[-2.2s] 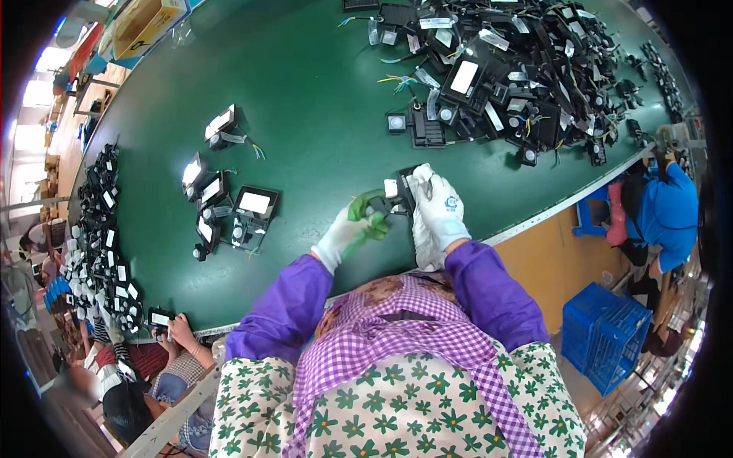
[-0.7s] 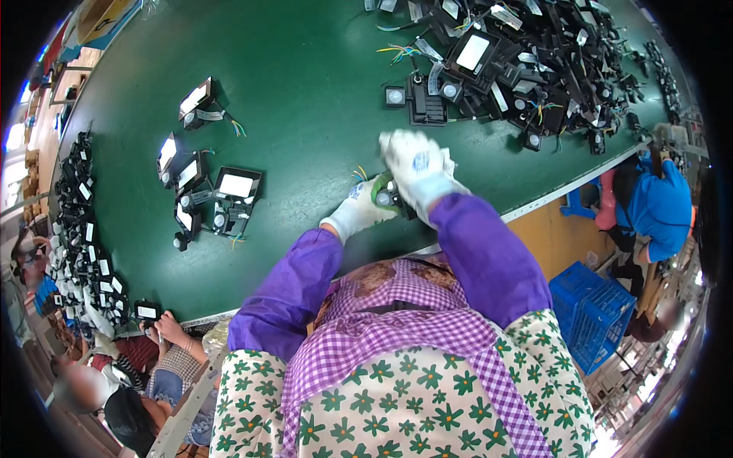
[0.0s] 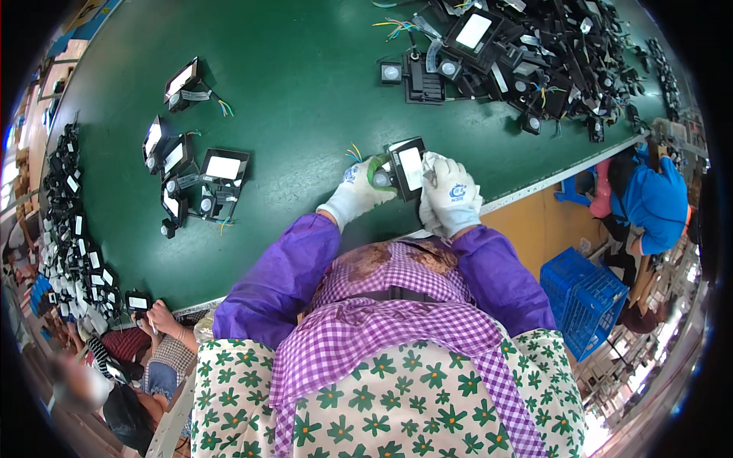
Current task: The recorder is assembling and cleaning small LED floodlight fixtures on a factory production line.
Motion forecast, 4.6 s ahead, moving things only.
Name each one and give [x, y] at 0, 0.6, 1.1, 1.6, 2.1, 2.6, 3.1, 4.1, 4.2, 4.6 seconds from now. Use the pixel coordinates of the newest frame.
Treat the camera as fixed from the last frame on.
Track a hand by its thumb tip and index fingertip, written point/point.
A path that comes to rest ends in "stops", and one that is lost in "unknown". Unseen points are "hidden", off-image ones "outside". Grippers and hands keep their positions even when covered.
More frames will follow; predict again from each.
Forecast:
white wiping cloth: [431, 200] [424, 165] [418, 183] [414, 156] [412, 155] [442, 186] [447, 187] [464, 172] [461, 175] [448, 176]
black LED floodlight with sensor: [404, 169] [395, 164] [394, 164] [395, 169] [397, 167] [313, 113] [222, 75] stops
black LED floodlight with sensor: [419, 81] [419, 81] [419, 81] [419, 81] [419, 81] [421, 87] [423, 94] [417, 172] [395, 168] [394, 163]
left hand: [392, 194]/[386, 162] [392, 195]/[381, 172] [393, 197]/[381, 175] [391, 198]/[381, 175] [391, 193]/[382, 173] [311, 142]/[291, 122] [402, 115]/[405, 97] [416, 198]/[417, 172] [399, 168]/[396, 155] [378, 173]/[353, 160]
right hand: [425, 182]/[432, 171] [411, 142]/[411, 136] [398, 172]/[397, 152] [395, 137]/[397, 120] [396, 118]/[401, 111] [442, 144]/[450, 138] [456, 145]/[458, 146] [473, 131]/[484, 125] [471, 139]/[485, 131] [452, 147]/[462, 137]

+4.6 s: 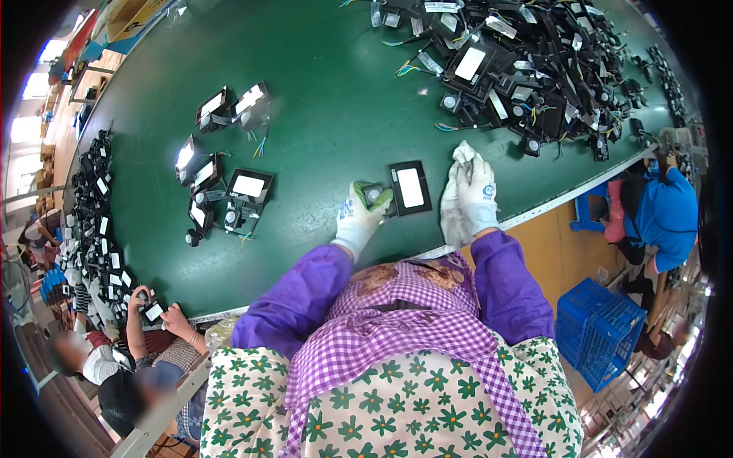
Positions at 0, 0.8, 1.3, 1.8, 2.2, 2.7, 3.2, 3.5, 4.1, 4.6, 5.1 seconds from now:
white wiping cloth: [454, 200] [427, 204] [424, 167] [425, 200] [427, 218] [459, 203] [418, 175] [417, 171] [452, 224] [463, 216] [432, 209]
black LED floodlight with sensor: [403, 189] [403, 195] [409, 192] [407, 180] [418, 180] [411, 184] [402, 181] [381, 177] [273, 146] stops
black LED floodlight with sensor: [466, 109] [466, 109] [466, 109] [466, 109] [466, 109] [466, 109] [466, 109] [466, 109] [462, 111] [420, 185] [409, 199]
left hand: [388, 198]/[366, 187] [391, 193]/[381, 185] [386, 193]/[379, 185] [389, 195]/[383, 191] [395, 193]/[390, 192] [404, 205]/[384, 168] [408, 215]/[401, 181] [368, 204]/[353, 165] [458, 116]/[444, 96] [399, 214]/[397, 183] [370, 233]/[379, 209]
right hand: [457, 173]/[466, 163] [406, 182]/[408, 171] [402, 153]/[402, 146] [403, 186]/[408, 173] [424, 194]/[435, 187] [458, 187]/[466, 176] [398, 179]/[397, 168] [408, 146]/[411, 135] [455, 197]/[461, 193] [472, 185]/[476, 183] [416, 189]/[421, 179]

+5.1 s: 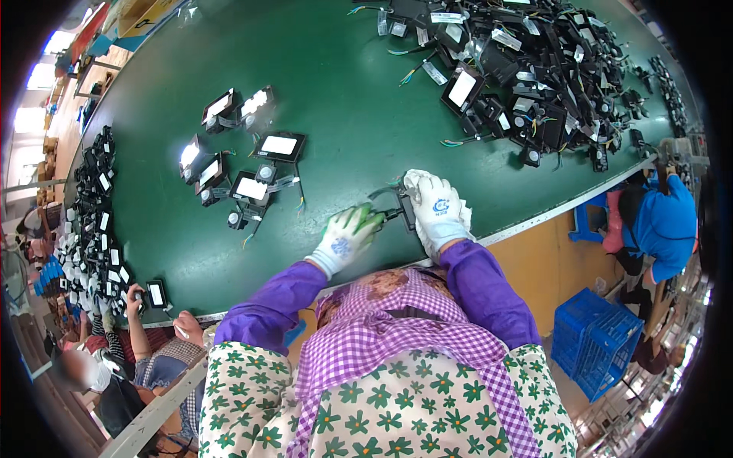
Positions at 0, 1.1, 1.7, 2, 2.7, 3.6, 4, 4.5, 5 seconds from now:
white wiping cloth: [429, 218] [466, 227] [427, 224] [428, 205] [420, 214] [426, 225] [424, 231] [429, 231] [412, 220]
black LED floodlight with sensor: [407, 207] [402, 197] [412, 202] [410, 198] [407, 198] [415, 188] [417, 188] [402, 190] [389, 195]
left hand: [368, 240]/[377, 216] [400, 194]/[385, 178] [403, 225]/[399, 200] [401, 220]/[394, 199] [403, 215]/[393, 194] [406, 214]/[391, 194] [406, 213]/[392, 194] [384, 191]/[381, 178] [382, 189]/[375, 176]
right hand: [414, 197]/[419, 188] [487, 177]/[484, 169] [418, 217]/[424, 206] [425, 173]/[431, 165] [405, 181]/[402, 172] [419, 200]/[415, 192] [425, 200]/[430, 193] [417, 207]/[418, 196] [398, 184]/[400, 177]

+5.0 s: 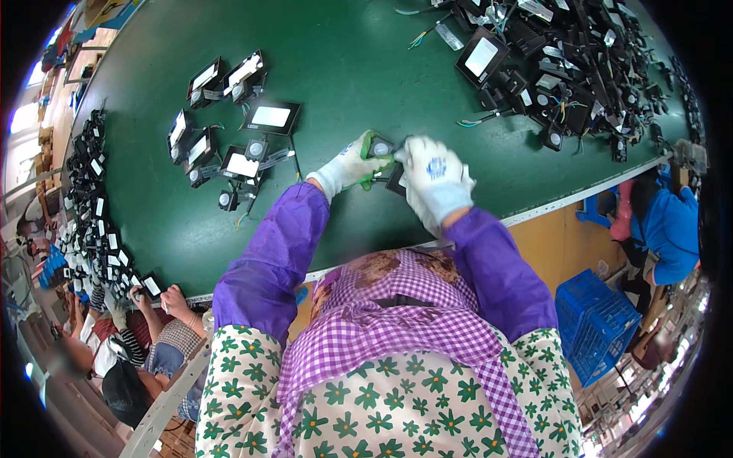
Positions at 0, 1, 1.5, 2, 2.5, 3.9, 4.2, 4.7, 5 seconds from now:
white wiping cloth: [424, 198] [446, 204] [470, 202] [468, 203] [436, 166] [434, 206] [426, 164] [423, 183] [426, 161]
black LED floodlight with sensor: [400, 168] [280, 96] [245, 114] stops
black LED floodlight with sensor: [481, 57] [481, 57] [481, 57] [451, 105] [404, 139] [412, 164] [410, 162] [407, 170] [405, 162]
left hand: [392, 161]/[384, 146] [263, 106]/[261, 111] [490, 110]/[500, 80] [452, 115]/[455, 93] [407, 200]/[409, 174] [396, 187]/[384, 162] [401, 188]/[390, 163] [412, 192]/[398, 159] [402, 189]/[394, 164]
right hand: [410, 157]/[412, 149] [446, 179]/[449, 167] [479, 179]/[481, 178] [475, 179]/[477, 169] [421, 138]/[424, 125] [433, 181]/[440, 166] [417, 128]/[419, 119] [406, 150]/[409, 137] [414, 138]/[417, 133]

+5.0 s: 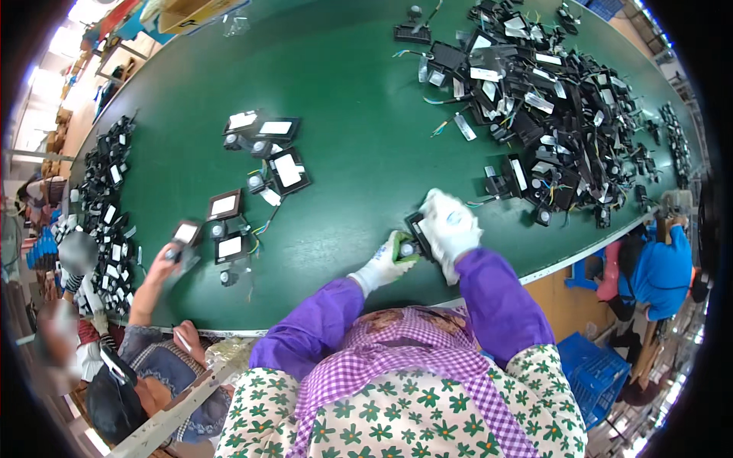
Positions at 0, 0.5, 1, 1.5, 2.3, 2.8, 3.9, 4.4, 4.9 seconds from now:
white wiping cloth: [438, 238] [444, 267] [467, 255] [430, 270] [442, 286] [465, 268] [471, 256] [492, 275] [512, 263]
black LED floodlight with sensor: [419, 237] [432, 232] [418, 233] [420, 229] [427, 231] [426, 233] [314, 213] [307, 215] [307, 215]
black LED floodlight with sensor: [513, 176] [513, 176] [513, 176] [513, 176] [513, 176] [513, 176] [513, 176] [513, 176] [493, 193]
left hand: [414, 261]/[409, 238] [417, 260]/[415, 240] [395, 249]/[399, 231] [403, 252]/[398, 231] [408, 247]/[403, 228] [408, 246]/[403, 228] [328, 215]/[322, 191] [491, 254]/[501, 223] [482, 215]/[475, 196]
right hand: [430, 218]/[432, 213] [438, 248]/[438, 241] [467, 224]/[471, 220] [422, 246]/[422, 234] [427, 256]/[434, 254] [455, 231]/[462, 228] [507, 222]/[489, 215] [512, 260]/[499, 249] [525, 256]/[531, 251]

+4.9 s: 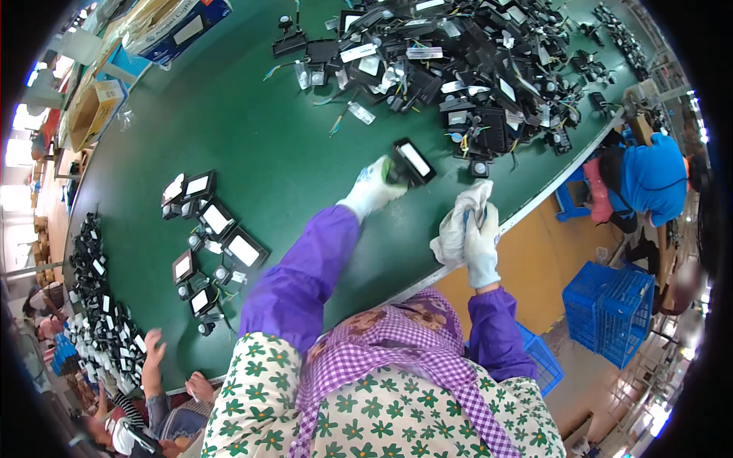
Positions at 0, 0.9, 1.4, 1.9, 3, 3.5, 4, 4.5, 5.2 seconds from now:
white wiping cloth: [458, 226] [402, 216] [437, 217] [379, 251] [395, 252] [401, 256] [370, 220] [384, 236] [361, 243]
black LED floodlight with sensor: [410, 163] [358, 222] [371, 231] [365, 233] [370, 229] [358, 227] stops
left hand: [406, 190]/[394, 173] [354, 232]/[340, 231] [367, 258]/[359, 233] [372, 259]/[360, 219] [380, 252]/[350, 225] [350, 249]/[341, 212] [351, 250]/[345, 214] [352, 248]/[348, 209] [357, 253]/[352, 220]
right hand: [469, 214]/[476, 206] [379, 217]/[376, 195] [422, 207]/[425, 186] [364, 233]/[367, 220] [390, 231]/[393, 213] [391, 244]/[389, 233] [353, 190]/[355, 176] [349, 228]/[349, 220] [350, 230]/[340, 214]

